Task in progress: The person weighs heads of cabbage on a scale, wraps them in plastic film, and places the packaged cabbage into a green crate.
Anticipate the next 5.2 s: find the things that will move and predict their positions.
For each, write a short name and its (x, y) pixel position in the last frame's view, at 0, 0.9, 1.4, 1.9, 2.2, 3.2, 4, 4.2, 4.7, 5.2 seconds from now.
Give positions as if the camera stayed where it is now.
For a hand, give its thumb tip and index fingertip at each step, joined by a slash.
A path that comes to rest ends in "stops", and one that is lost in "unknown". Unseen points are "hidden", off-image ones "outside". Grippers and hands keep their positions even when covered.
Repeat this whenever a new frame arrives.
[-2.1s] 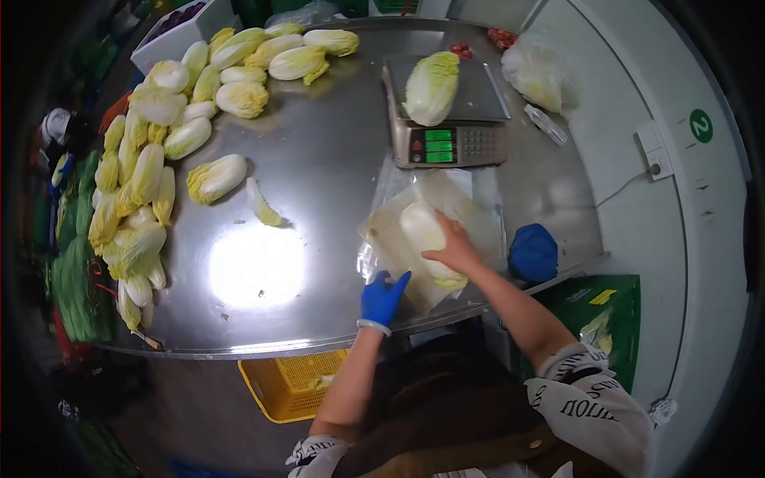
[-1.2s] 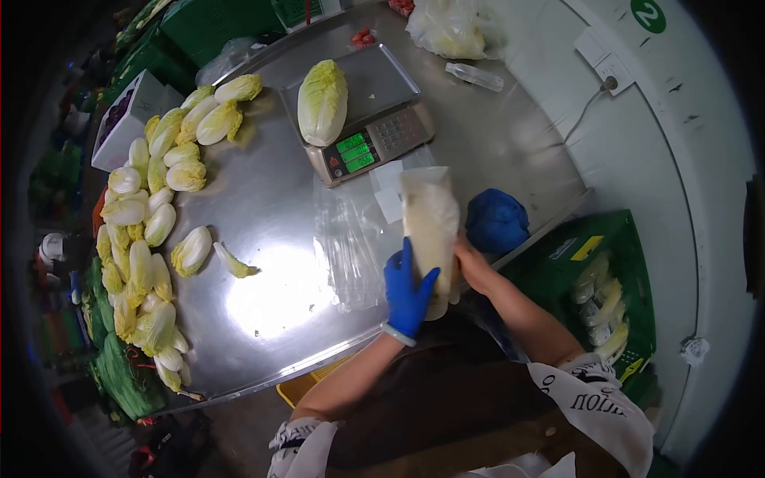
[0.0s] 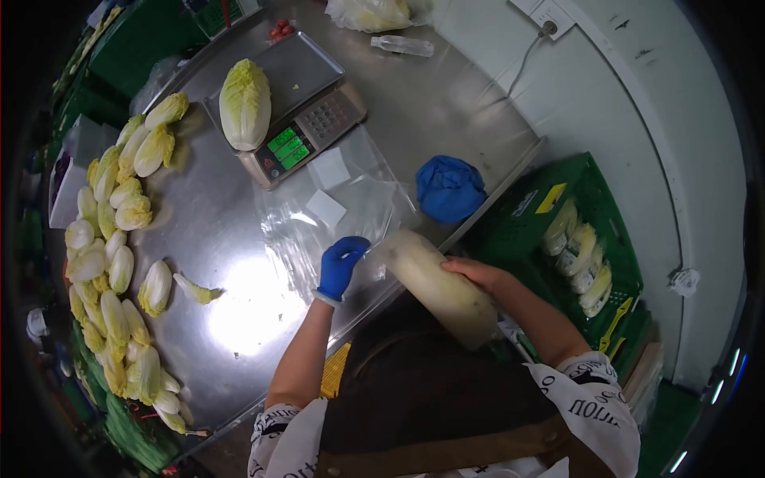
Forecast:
pale napa cabbage: (442, 290) (369, 283) (339, 299) (318, 305) (323, 320) (355, 324) (350, 326) (348, 323) (346, 325) (350, 329)
translucent beige plastic sheet: (436, 287) (387, 265) (358, 266) (343, 269) (422, 125) (349, 155) stops
clear plastic bag: (347, 227) (271, 247) (265, 296) (291, 355) (295, 374) (374, 379) (370, 379) (367, 374) (360, 361) (365, 370)
left hand: (362, 252)/(365, 246) (356, 267)/(341, 234) (315, 338)/(340, 326) (290, 342)/(309, 343) (287, 354)/(305, 357) (372, 390)/(375, 380) (366, 391)/(365, 378) (363, 392)/(365, 377) (345, 395)/(342, 378) (358, 396)/(358, 387)
right hand: (443, 267)/(431, 267) (376, 259)/(366, 253) (327, 297)/(331, 280) (312, 372)/(320, 366) (428, 345)/(421, 325) (385, 400)/(386, 396) (398, 410)/(397, 404) (379, 403)/(378, 398) (509, 343)/(504, 338) (418, 349)/(408, 349)

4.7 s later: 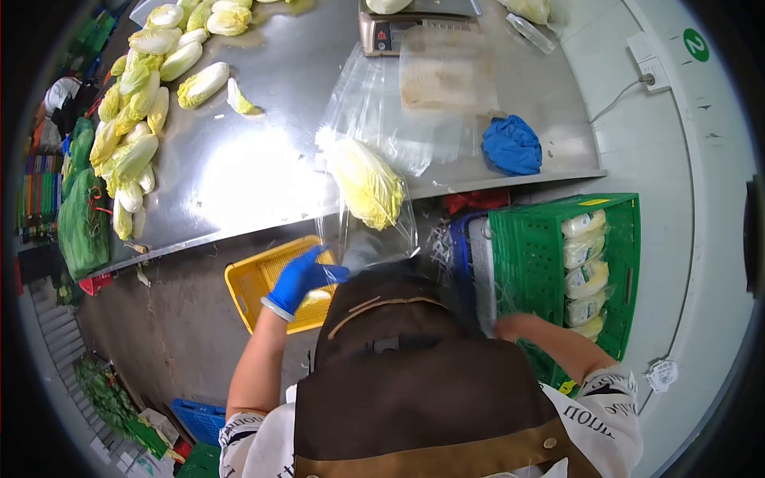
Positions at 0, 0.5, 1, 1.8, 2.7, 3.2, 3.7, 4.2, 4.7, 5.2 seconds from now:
pale napa cabbage: (365, 183) (369, 183) (355, 198) (355, 200) (455, 165) (591, 224) (601, 232) (605, 211) hidden hidden
translucent beige plastic sheet: (447, 69) (447, 69) (447, 69) (447, 69) (447, 69) (447, 69) (447, 69) (455, 70) (379, 121) (358, 115)
clear plastic bag: (367, 201) (375, 197) (357, 201) (356, 198) (488, 169) (600, 232) (600, 234) (605, 214) hidden hidden
left hand: (315, 252)/(322, 238) (328, 257)/(338, 243) (284, 210)/(299, 217) (308, 214)/(312, 223) (396, 172)/(404, 143) (594, 218)/(587, 218) (586, 260)/(587, 238) (440, 156)/(443, 162) (338, 116)/(334, 117) (317, 63)/(304, 61)
right hand: (493, 316)/(489, 310) (419, 243)/(411, 237) (440, 194)/(434, 203) (392, 207)/(393, 228) (494, 145)/(464, 145) (571, 239)/(573, 224) (567, 252)/(574, 249) (524, 124)/(526, 105) (344, 122)/(355, 108) outside

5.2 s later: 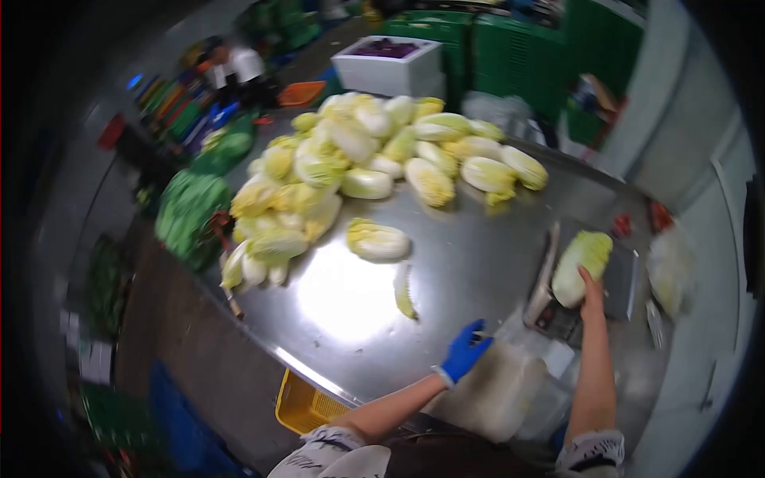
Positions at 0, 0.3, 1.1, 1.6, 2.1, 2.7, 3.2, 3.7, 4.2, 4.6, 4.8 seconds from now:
large green napa cabbage: (581, 266) (536, 273) (386, 353) (361, 410) (368, 438) (490, 403) (498, 402) (606, 292) (603, 289) (607, 295) (578, 344)
green cabbage leaf: hidden hidden (360, 373) (280, 408) hidden hidden hidden hidden hidden hidden hidden
left hand: (489, 338)/(479, 319) (539, 289)/(525, 267) (352, 383)/(351, 368) (282, 432)/(277, 428) (357, 454)/(350, 406) (466, 402)/(465, 383) (450, 367)/(441, 348) (450, 372)/(441, 351) (427, 364)/(424, 351) (445, 384)/(441, 369) (443, 389)/(449, 372)
right hand: (580, 268)/(583, 262) (532, 307)/(558, 277) (417, 379)/(405, 364) (390, 413)/(379, 413) (392, 442)/(383, 467) (492, 423)/(516, 396) (514, 410)/(516, 395) (615, 286)/(622, 282) (645, 291)/(661, 284) (610, 293)/(615, 280) (585, 352)/(592, 330)

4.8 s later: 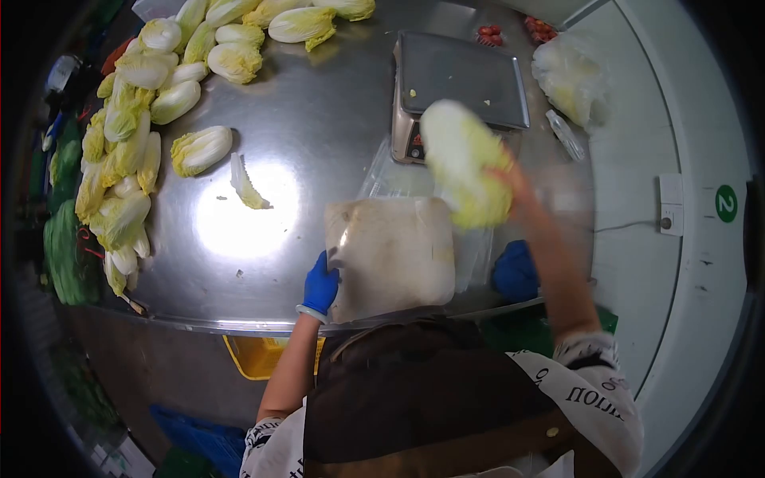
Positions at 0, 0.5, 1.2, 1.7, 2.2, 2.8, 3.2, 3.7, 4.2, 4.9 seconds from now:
large green napa cabbage: (466, 164) (396, 264) (499, 305) (481, 343) (484, 346) (481, 342) (481, 319) (434, 319) (432, 307) (393, 302)
translucent beige plastic sheet: (390, 257) (404, 254) (485, 288) (463, 333) (463, 336) (460, 332) (454, 301) (411, 296) (411, 286) (547, 198)
clear plastic bag: hidden hidden hidden (448, 235) (444, 234) (468, 247) (519, 276) (447, 302) (421, 313) (400, 319)
left hand: (335, 272)/(332, 249) (348, 265)/(351, 253) (484, 314)/(491, 286) (444, 266)/(447, 265) (443, 268)/(446, 265) (456, 271)/(458, 269) (502, 329)/(515, 321) (417, 337)/(426, 333) (388, 317)/(397, 331) (347, 325)/(357, 333)
right hand: (481, 171)/(481, 143) (460, 251)/(476, 233) (509, 300)/(506, 278) (504, 337)/(486, 313) (507, 339)/(487, 326) (502, 332)/(481, 333) (498, 310)/(480, 301) (459, 328)/(469, 300) (444, 346)/(465, 311) (507, 320)/(512, 294)

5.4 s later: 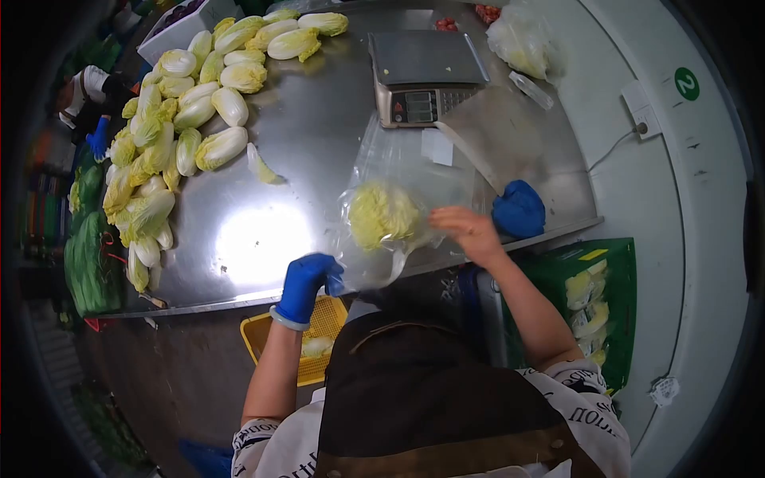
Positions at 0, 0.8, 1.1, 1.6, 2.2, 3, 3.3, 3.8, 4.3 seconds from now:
large green napa cabbage: (382, 214) (382, 253) (382, 251) (381, 253) (388, 265) (438, 244) (549, 267) (568, 328) (585, 286)
translucent beige plastic sheet: (502, 135) (502, 135) (502, 135) (502, 135) (502, 135) (502, 135) (502, 135) (502, 135) (487, 141)
clear plastic bag: (378, 229) (393, 280) (390, 276) (387, 272) (390, 271) (455, 248) (568, 277) (566, 331) (585, 289)
left hand: (329, 261)/(337, 273) (361, 320)/(371, 317) (361, 323)/(368, 319) (347, 322)/(352, 313) (346, 286)/(354, 293) (393, 235)/(397, 209) (535, 268)/(520, 225) (549, 288)/(550, 288) (377, 242)/(377, 231)
right hand: (448, 234)/(436, 225) (387, 357)/(390, 351) (375, 337)/(375, 333) (501, 365)/(501, 361) (432, 258)/(433, 279) (453, 242)/(452, 216) (596, 289)/(581, 264) (574, 341)/(569, 334) (499, 225)/(514, 191)

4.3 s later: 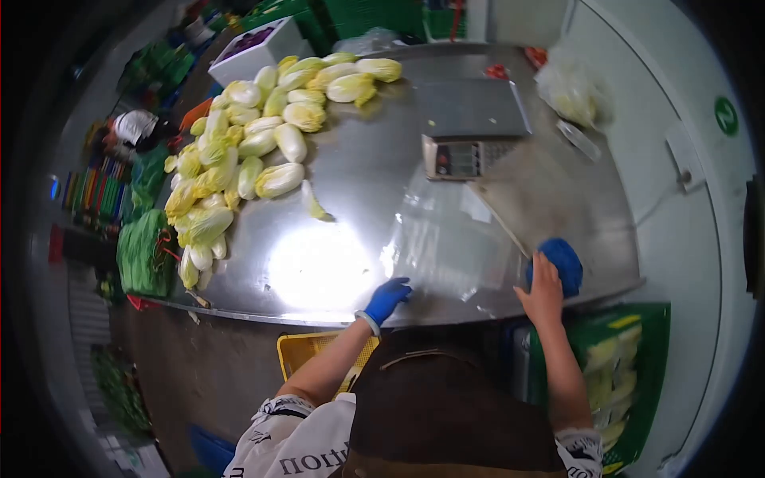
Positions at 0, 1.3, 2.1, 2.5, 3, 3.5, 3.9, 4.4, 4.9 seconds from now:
slender white napa cabbage: (290, 142) (354, 133) (463, 105) (485, 149) (438, 239) (435, 240) (521, 323) (491, 334) (479, 287)
yellow-tipped napa cabbage: (305, 116) (305, 116) (346, 122) (443, 103) stops
translucent beige plastic sheet: (526, 197) (427, 241) (427, 241) (427, 241) (426, 242) (436, 239) (519, 322) (490, 330) (480, 279)
clear plastic bag: hidden hidden hidden hidden hidden (472, 221) (467, 240) (480, 244) (496, 217)
left hand: (406, 289)/(409, 278) (294, 116)/(305, 117) (329, 117)/(339, 116) (451, 110)/(441, 77) (378, 231)/(387, 236) (435, 257)/(415, 233) (466, 271)/(467, 269) (475, 258)/(479, 258) (476, 239)/(471, 223)
right hand: (522, 287)/(539, 253) (358, 135)/(335, 110) (465, 103)/(492, 87) (485, 144)/(503, 143) (427, 252)/(457, 233) (458, 229)/(454, 232) (541, 314)/(536, 303) (504, 317)/(500, 318) (498, 273)/(499, 268)

